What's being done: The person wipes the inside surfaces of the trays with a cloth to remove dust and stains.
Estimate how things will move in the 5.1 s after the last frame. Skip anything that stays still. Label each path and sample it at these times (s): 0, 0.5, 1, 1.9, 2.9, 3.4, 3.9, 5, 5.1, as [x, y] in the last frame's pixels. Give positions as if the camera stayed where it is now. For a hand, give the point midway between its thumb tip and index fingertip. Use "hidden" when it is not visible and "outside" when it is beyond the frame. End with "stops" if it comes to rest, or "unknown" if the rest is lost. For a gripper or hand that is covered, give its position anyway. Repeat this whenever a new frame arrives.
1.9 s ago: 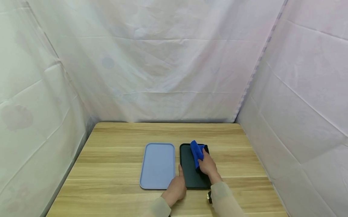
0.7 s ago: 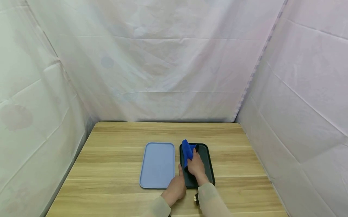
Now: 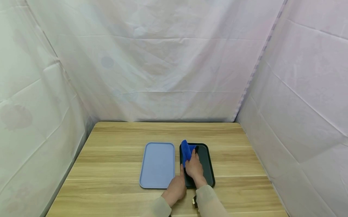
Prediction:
folded blue cloth: [188, 153] [188, 155] [188, 158] [189, 162] [192, 167] [197, 167] [200, 167] [200, 160] [200, 159]
right hand: [191, 155] [191, 158] [191, 163] [192, 167] [196, 168] [201, 168] [205, 168] [205, 160] [205, 160]

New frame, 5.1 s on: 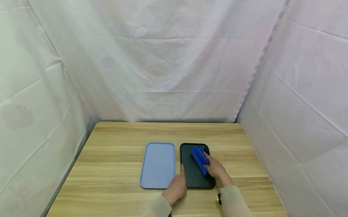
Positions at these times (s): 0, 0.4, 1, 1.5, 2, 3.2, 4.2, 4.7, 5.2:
folded blue cloth: [200, 159] [199, 157] [198, 154] [194, 154] [191, 154] [188, 156] [189, 161] [189, 165] [192, 167]
right hand: [205, 160] [205, 157] [203, 155] [198, 155] [193, 156] [191, 160] [191, 166] [192, 167] [196, 167]

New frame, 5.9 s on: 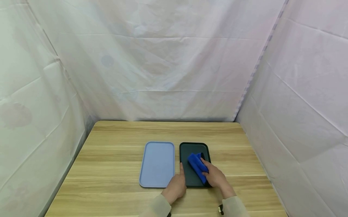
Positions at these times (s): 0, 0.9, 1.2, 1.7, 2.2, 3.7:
folded blue cloth: [198, 166] [208, 158] [216, 152] [218, 152] [222, 153] [219, 155]
right hand: [203, 167] [211, 156] [220, 151] [223, 149] [227, 148] [220, 150]

